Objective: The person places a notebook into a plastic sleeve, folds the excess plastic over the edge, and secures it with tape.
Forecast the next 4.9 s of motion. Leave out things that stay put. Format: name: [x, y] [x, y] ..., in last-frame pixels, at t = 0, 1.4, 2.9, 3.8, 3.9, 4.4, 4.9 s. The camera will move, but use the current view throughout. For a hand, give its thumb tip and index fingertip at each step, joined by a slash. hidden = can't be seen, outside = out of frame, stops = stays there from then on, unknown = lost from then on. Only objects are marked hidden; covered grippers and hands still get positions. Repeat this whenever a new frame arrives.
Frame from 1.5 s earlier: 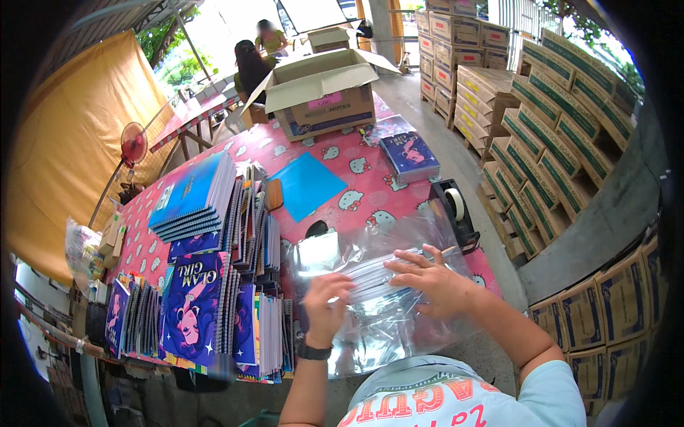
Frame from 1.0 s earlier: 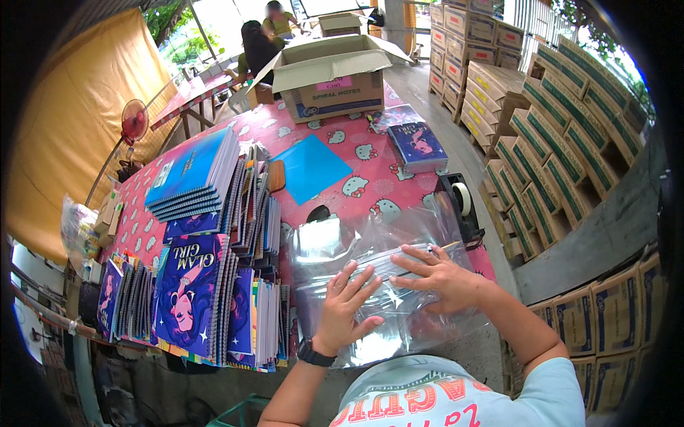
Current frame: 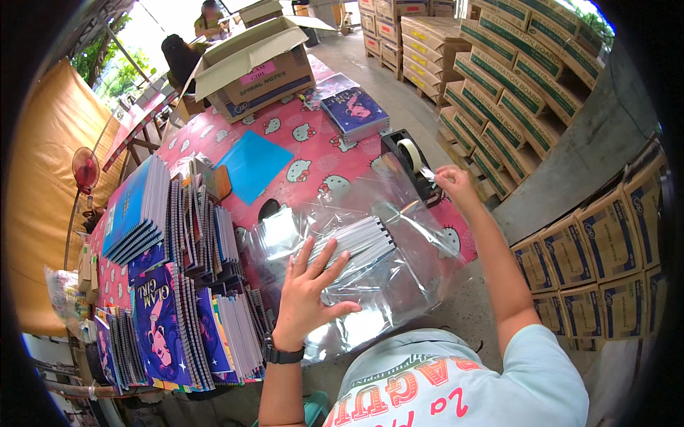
clear plastic sleeve: [355, 258] [348, 259] [347, 253] [344, 251] [343, 251] [346, 256] [357, 256]
strip of clear tape: [427, 174] [353, 269] hidden hidden hidden hidden hidden
left hand: [363, 310]/[349, 257] [337, 287]/[328, 264] [350, 267]/[331, 252] [329, 251]/[326, 244] [329, 251]/[326, 243] [341, 280]/[333, 243] [337, 279]/[352, 249]
right hand: [435, 177]/[437, 181] [369, 275]/[365, 261] [359, 261]/[343, 210] [349, 243]/[350, 229] [348, 241]/[347, 229] [358, 252]/[351, 243] [447, 178]/[446, 174]

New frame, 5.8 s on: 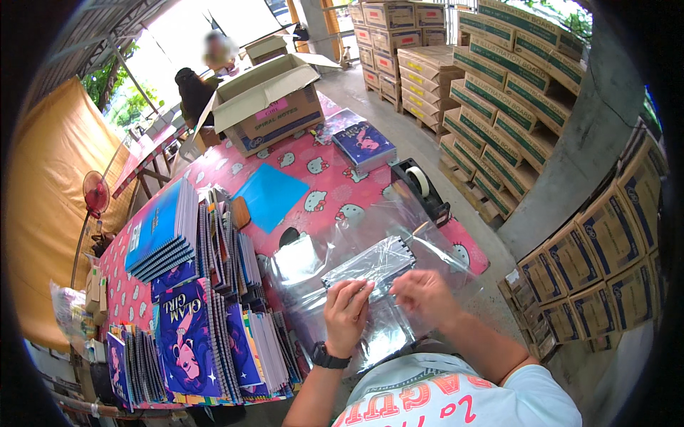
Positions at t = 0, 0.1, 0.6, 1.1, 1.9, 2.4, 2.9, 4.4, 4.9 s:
stack of spiral notebooks in clear wrap: [369, 272] [370, 273] [374, 269] [396, 298] [389, 277] [394, 281] stops
clear plastic sleeve: [369, 274] [371, 274] [374, 266] [396, 297] [384, 275] [383, 266] [394, 269] [389, 294] [393, 282]
left hand: [364, 298]/[370, 282] [367, 296]/[372, 284] [373, 298]/[376, 274] [341, 309]/[350, 313] [388, 305]/[327, 270] [339, 261]/[334, 254] [389, 273]/[380, 253] [405, 337]/[399, 289] [401, 338]/[398, 291]
right hand: [398, 277]/[397, 288] [383, 286]/[386, 299] [380, 283]/[392, 297] [425, 265]/[410, 277] [413, 291]/[399, 241] [413, 239]/[402, 219] [443, 221]/[438, 217] [434, 308]/[396, 289] [433, 201]/[439, 207]

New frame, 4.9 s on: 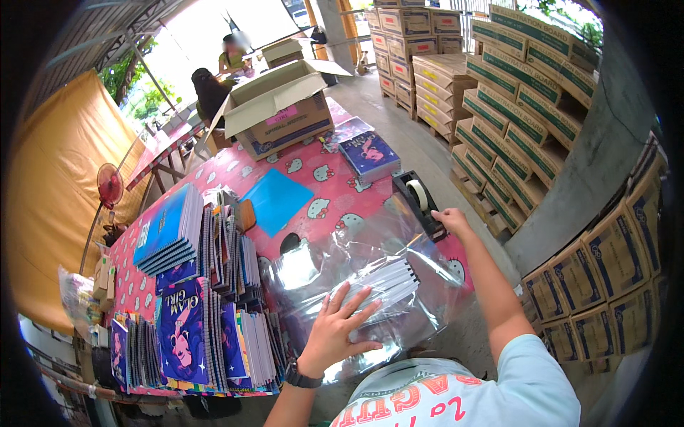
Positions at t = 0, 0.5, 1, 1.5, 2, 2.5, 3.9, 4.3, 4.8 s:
strip of clear tape: [430, 211] [444, 236] [442, 239] [384, 260] [407, 248] hidden hidden hidden hidden
left hand: [380, 348]/[380, 304] [379, 345]/[381, 302] [379, 344]/[379, 301] [378, 343]/[380, 300] [371, 332]/[372, 298] [345, 292]/[333, 268] [365, 304]/[363, 279] [361, 309]/[363, 294] [359, 294]/[356, 276]
right hand: [431, 214]/[437, 220] [448, 235]/[451, 236] [445, 239]/[446, 242] [396, 258]/[402, 260] [414, 275]/[421, 252] [375, 250]/[369, 228] [398, 309]/[371, 277] [391, 297]/[385, 290] [383, 283]/[382, 275]

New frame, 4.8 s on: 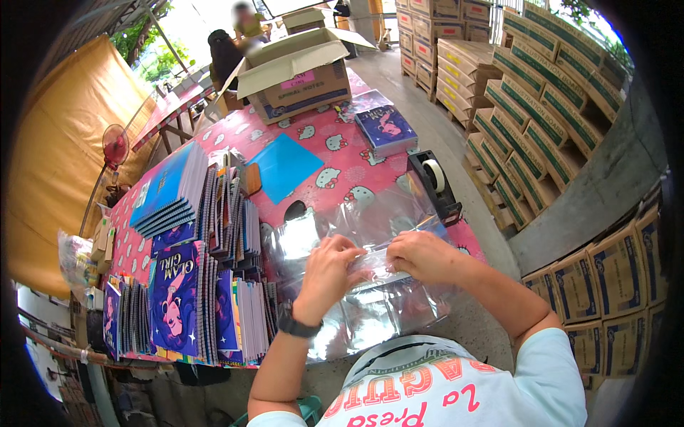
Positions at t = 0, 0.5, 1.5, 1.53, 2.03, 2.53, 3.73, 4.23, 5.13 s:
stack of spiral notebooks in clear wrap: [374, 269] [367, 256] [371, 268] [370, 269] [371, 269] [375, 269] [386, 116] [380, 121] [384, 114]
clear plastic sleeve: [374, 265] [364, 248] [371, 268] [370, 269] [371, 269] [376, 269] [386, 116] [380, 121] [384, 114]
strip of clear tape: hidden hidden [446, 195] [444, 193] [468, 220] [363, 260] hidden hidden hidden
left hand: [365, 272]/[363, 252] [359, 251]/[353, 247] [369, 309]/[344, 285] [369, 308]/[343, 285] [372, 308]/[341, 284] [376, 308]/[343, 283] [330, 233]/[304, 207] [347, 257]/[334, 236] [371, 293]/[353, 269]
right hand: [392, 263]/[391, 254] [374, 245]/[378, 240] [448, 198]/[451, 201] [447, 198]/[450, 202] [468, 220]/[474, 222] [384, 302]/[389, 277] [405, 114]/[419, 118] [401, 126]/[411, 127] [405, 277]/[403, 251]

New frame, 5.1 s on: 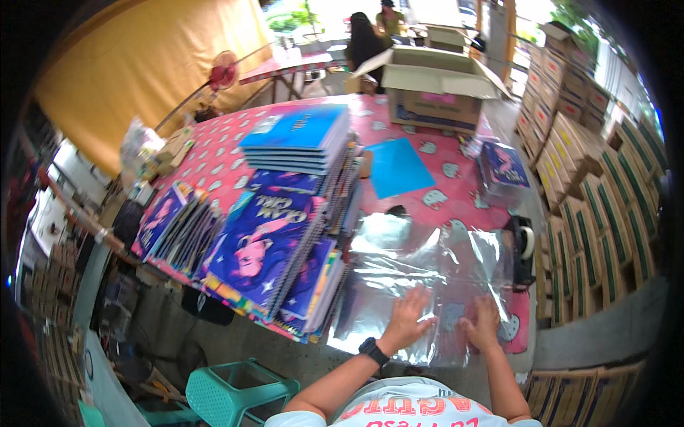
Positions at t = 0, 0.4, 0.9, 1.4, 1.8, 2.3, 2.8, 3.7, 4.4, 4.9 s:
stack of Glam Girl spiral notebooks: [260, 246] [268, 245] [268, 247] [430, 317] [455, 286] [444, 286] [436, 302] [426, 292] stops
clear plastic sleeve: [422, 290] [422, 290] [422, 290] [422, 290] [422, 290] [422, 290] [422, 290] [422, 294] [434, 299] [427, 303]
left hand: [434, 318]/[430, 290] [214, 251]/[208, 243] [220, 282]/[199, 260] [374, 284]/[405, 279] [419, 308]/[424, 266] [428, 307]/[416, 262] [427, 305]/[420, 283] [421, 283]/[416, 283] [471, 298]/[465, 292] [429, 298]/[396, 273]
right hand: [461, 319]/[471, 295] [320, 203]/[326, 214] [293, 218]/[320, 177] [460, 386]/[433, 394] [476, 314]/[492, 264] [453, 312]/[471, 274] [452, 315]/[458, 286] [492, 315]/[498, 310] [472, 317]/[482, 311] [438, 332]/[443, 309]

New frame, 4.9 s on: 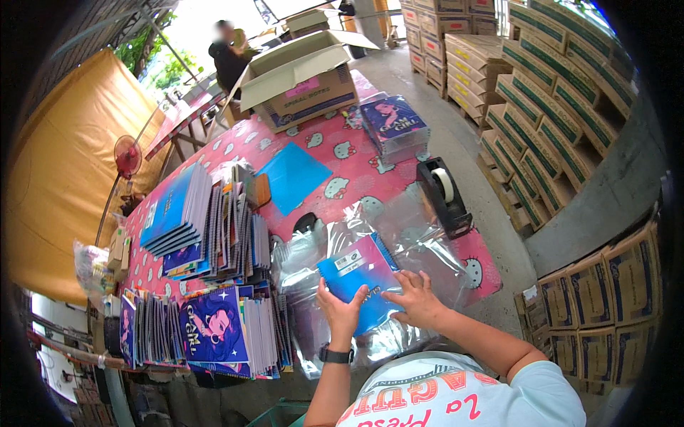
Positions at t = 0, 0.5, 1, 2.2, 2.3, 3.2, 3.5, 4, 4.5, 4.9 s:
left hand: [366, 290]/[325, 280] [377, 296]/[325, 285] [360, 300]/[322, 288] [344, 292]/[345, 281] [345, 293]/[343, 282] [313, 299]/[301, 289] [327, 305]/[326, 291] [363, 286]/[339, 268] [314, 231]/[289, 220] [352, 305]/[352, 292]
right hand: [393, 316]/[387, 293] [347, 203]/[352, 197] [388, 285]/[390, 269] [391, 285]/[397, 254] [388, 286]/[392, 256] [373, 294]/[367, 272] [347, 297]/[360, 295] [357, 280]/[364, 284] [366, 285]/[371, 286] [374, 282]/[372, 283]

